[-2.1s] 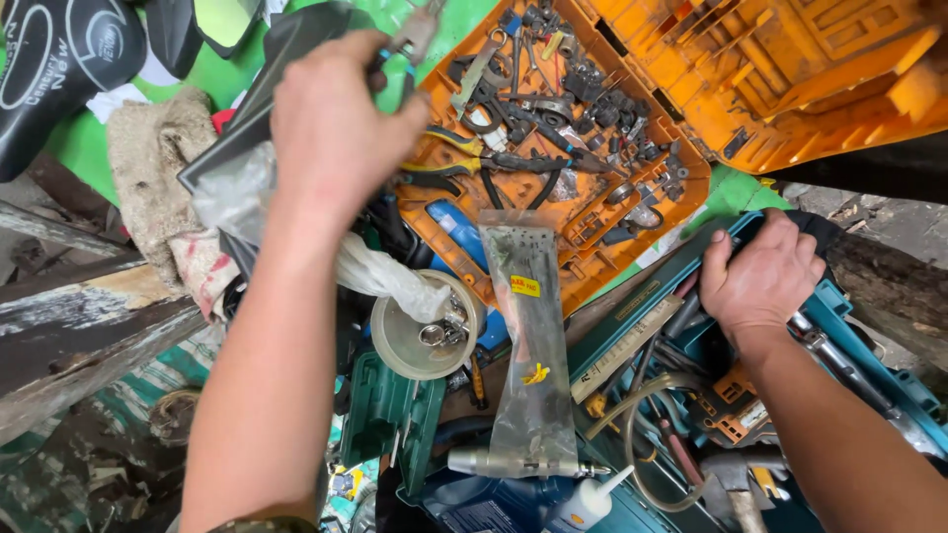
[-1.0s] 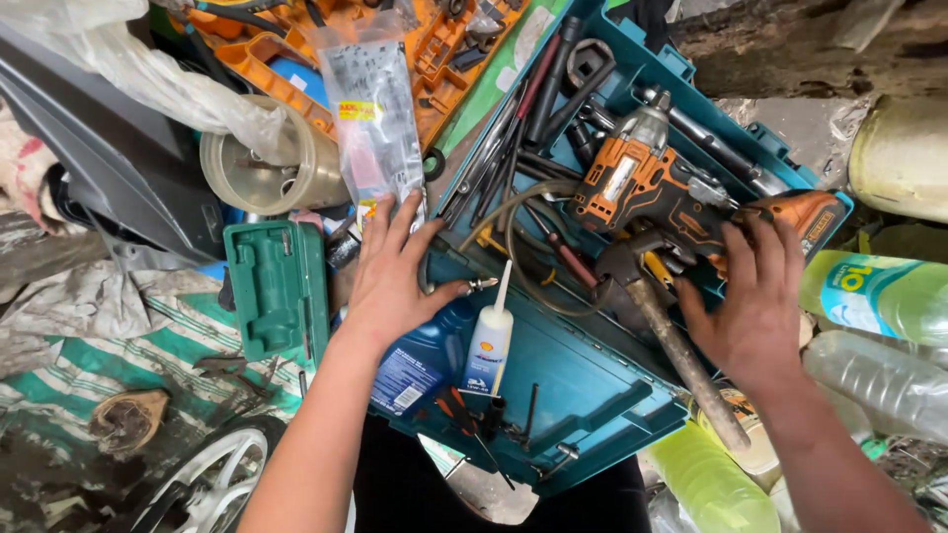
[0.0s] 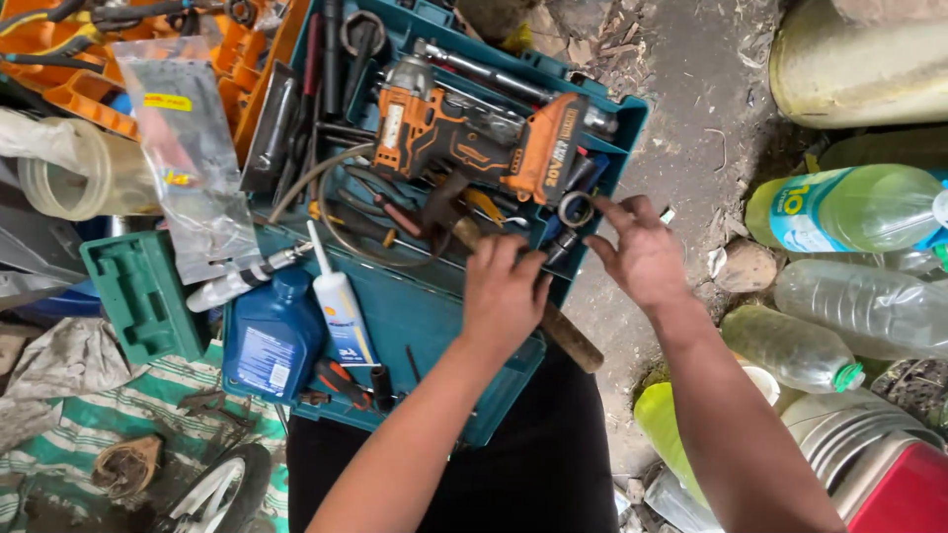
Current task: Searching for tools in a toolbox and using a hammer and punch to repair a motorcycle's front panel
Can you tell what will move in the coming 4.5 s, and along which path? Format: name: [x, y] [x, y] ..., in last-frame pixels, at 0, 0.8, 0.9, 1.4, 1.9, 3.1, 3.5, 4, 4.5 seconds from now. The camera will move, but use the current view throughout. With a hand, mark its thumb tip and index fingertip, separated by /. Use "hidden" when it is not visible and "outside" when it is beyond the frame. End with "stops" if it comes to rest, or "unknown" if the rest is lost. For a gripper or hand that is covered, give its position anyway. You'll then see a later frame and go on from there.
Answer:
black deep socket: [557, 249] [471, 283] [472, 325] [474, 311] [519, 311] [682, 396] [683, 363] [677, 332] [676, 338]
short steel socket: [576, 209] [596, 356] [562, 378] [499, 350] [541, 323] hidden hidden hidden hidden
blue plastic-handled tool: [570, 200] [570, 200] [570, 200] [570, 200] [570, 200] [587, 191] [618, 215] [665, 279] [633, 305]
worn brown sandpaper piece: hidden hidden hidden hidden hidden hidden [598, 193] [708, 311] [685, 309]
left hand: [547, 283]/[541, 259] [470, 279]/[467, 247] [468, 320]/[476, 293] [515, 324]/[488, 283] [543, 296]/[535, 287] [681, 378]/[677, 388] [677, 357]/[639, 297] [700, 326]/[696, 304] [697, 319]/[667, 304]
right hand: [585, 242]/[590, 203] [592, 356]/[600, 364] [554, 381]/[566, 384] [632, 225]/[624, 226] [580, 211]/[581, 183] [565, 258]/[574, 226] [630, 199]/[600, 180] [712, 296]/[687, 282] [687, 308]/[674, 291]

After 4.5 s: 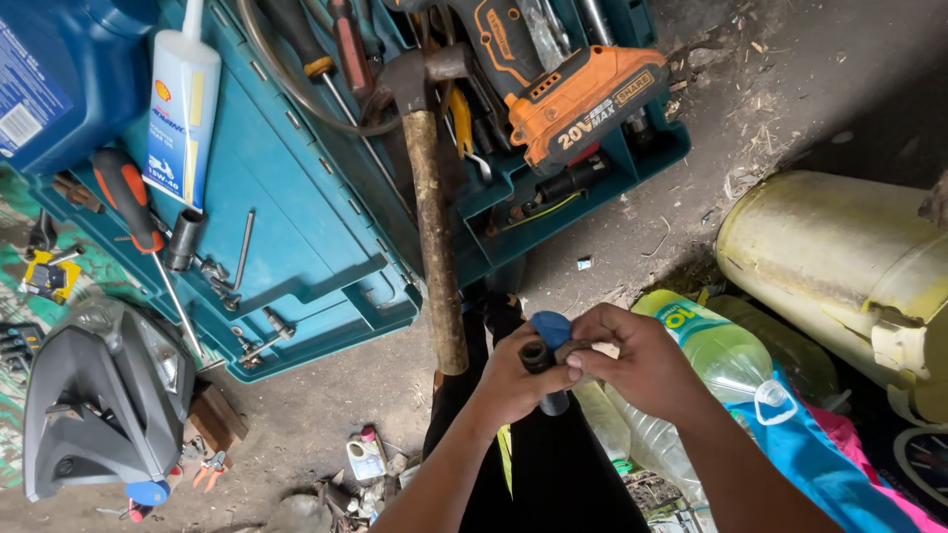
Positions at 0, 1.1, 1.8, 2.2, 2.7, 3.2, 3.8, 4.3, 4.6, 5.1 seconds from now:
black deep socket: [544, 378] [515, 411] [503, 404] [518, 429] [525, 447] [532, 453] [563, 409] [524, 398] [515, 406] [503, 419]
dark long impact socket: [572, 179] [710, 200] [553, 390] [570, 414] [576, 432] [585, 439] [588, 332] [592, 230] [588, 215] [581, 189]
blue plastic-handled tool: [551, 330] [468, 369] [491, 333] [519, 374] [525, 406] [542, 422] [544, 420] [407, 429] [445, 409] [467, 448]
worn brown sandpaper piece: [575, 358] [548, 400] [529, 395] [545, 421] [553, 441] [562, 449] [605, 391] [553, 361] [552, 372] [592, 279]
left hand: [580, 375]/[562, 344] [545, 404]/[553, 366] [510, 392]/[554, 352] [521, 420]/[575, 376] [530, 439]/[578, 394] [542, 448]/[586, 401] [614, 407]/[592, 379] [553, 374]/[531, 390] [548, 385]/[549, 383] [534, 398]/[523, 373]
right hand: [576, 359]/[576, 335] [756, 185]/[731, 157] [601, 318]/[587, 292] [510, 218]/[557, 172] [489, 263]/[543, 208] [513, 299]/[530, 211] [648, 342]/[587, 304] [604, 231]/[619, 198] [545, 374]/[533, 307] [632, 238]/[615, 243]

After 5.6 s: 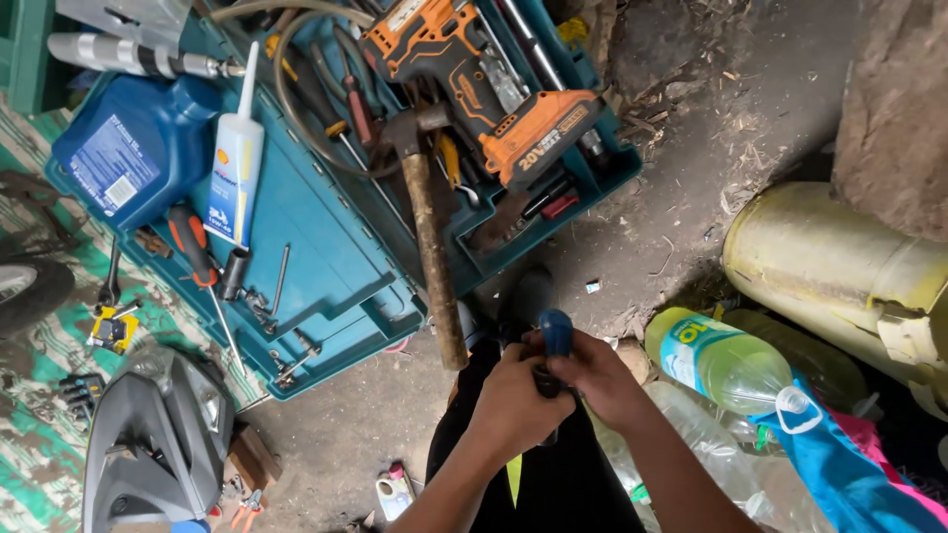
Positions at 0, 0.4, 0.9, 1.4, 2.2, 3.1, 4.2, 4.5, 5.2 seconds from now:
clear plastic packet with yellow label: [133, 15] [133, 15] [133, 15] [133, 15] [133, 15] outside [368, 45] outside outside
black deep socket: [545, 391] [538, 241] [504, 223] hidden hidden hidden hidden hidden hidden
blue plastic-handled tool: [555, 335] [632, 324] [625, 333] [613, 339] [561, 220] hidden hidden hidden hidden
left hand: [565, 389]/[560, 374] [564, 281]/[556, 255] [528, 250]/[531, 219] [554, 253]/[541, 213] [505, 263]/[523, 222] outside outside outside outside
right hand: [550, 363]/[537, 337] [640, 294]/[620, 304] [628, 312]/[613, 314] [609, 318]/[601, 323] [559, 198]/[572, 206] [399, 209]/[389, 145] [321, 78]/[339, 43] outside outside

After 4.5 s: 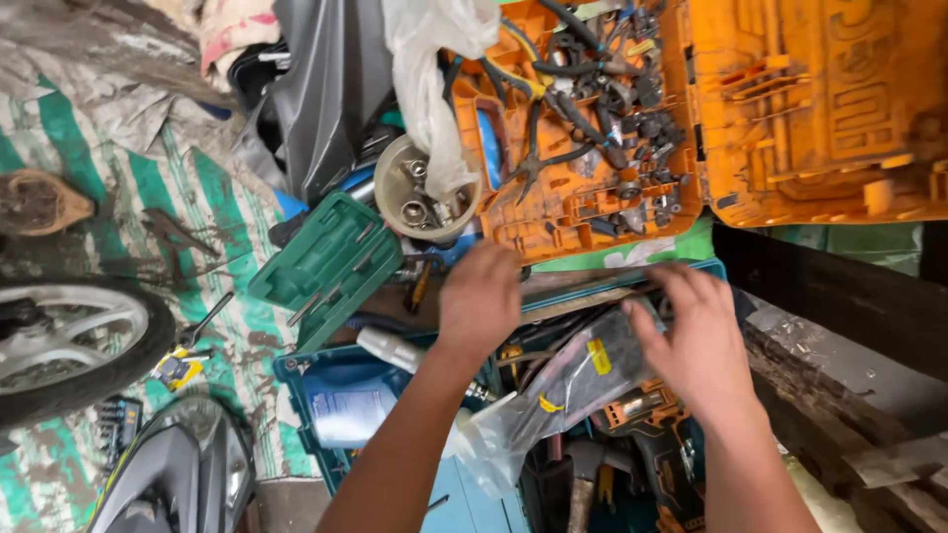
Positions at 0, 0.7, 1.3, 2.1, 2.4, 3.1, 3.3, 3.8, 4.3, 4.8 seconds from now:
clear plastic packet with yellow label: [570, 382] [594, 369] stops
black and teal handled pliers: [587, 36] [579, 12] [589, 38] [566, 69] [544, 133] [536, 158] stops
crumpled white plastic bag: [434, 74] [434, 74] [320, 96] [446, 48] stops
left hand: [516, 274]/[518, 253] [546, 265]/[523, 240] [537, 280]/[528, 243] [545, 271]/[519, 246] stops
right hand: [626, 308]/[646, 272] [539, 88]/[555, 27] [458, 150]/[445, 104] [543, 115]/[597, 51] [539, 185]/[539, 156] [610, 77]/[599, 60] [631, 115]/[617, 110] [613, 149]/[589, 139] [598, 127]/[609, 98] [564, 94]/[574, 37]

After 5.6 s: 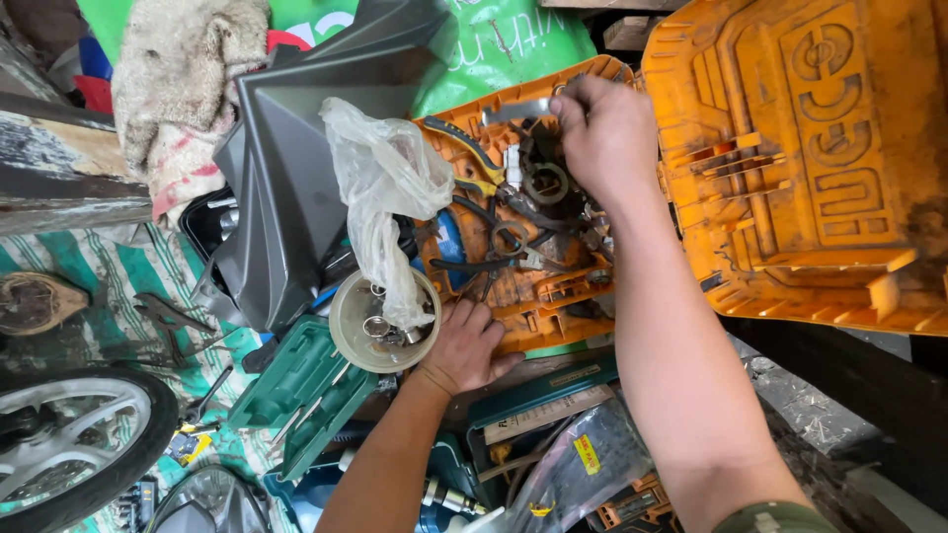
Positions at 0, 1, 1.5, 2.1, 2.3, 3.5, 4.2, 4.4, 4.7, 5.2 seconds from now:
flat metal feeler gauge: [517, 111] [481, 124] stops
black tape roll with white label: hidden hidden [566, 132] [535, 105] stops
small thin dark strip: hidden hidden hidden hidden hidden hidden hidden hidden [590, 91] [696, 169]
right hand: [552, 100]/[556, 109] [506, 143]/[551, 124] [578, 116]/[581, 105] [577, 74]/[583, 72] [552, 169]/[563, 142] [611, 174]/[615, 148] [606, 114]/[589, 115] [585, 103]/[600, 98] [604, 114]/[603, 121] [675, 197]/[697, 202]

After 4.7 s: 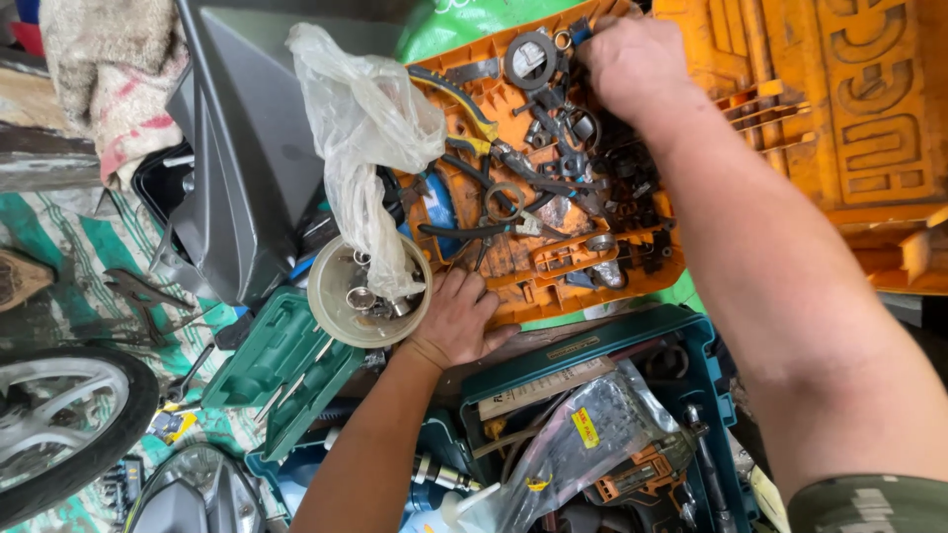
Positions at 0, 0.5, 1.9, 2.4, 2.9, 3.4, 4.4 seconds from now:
small thin dark strip: [590, 37] [716, 113] outside outside outside outside outside
left hand: [515, 328]/[487, 305] [510, 329]/[484, 301] outside outside outside outside outside
right hand: [605, 64]/[603, 73] [690, 146]/[715, 152] outside outside outside outside outside

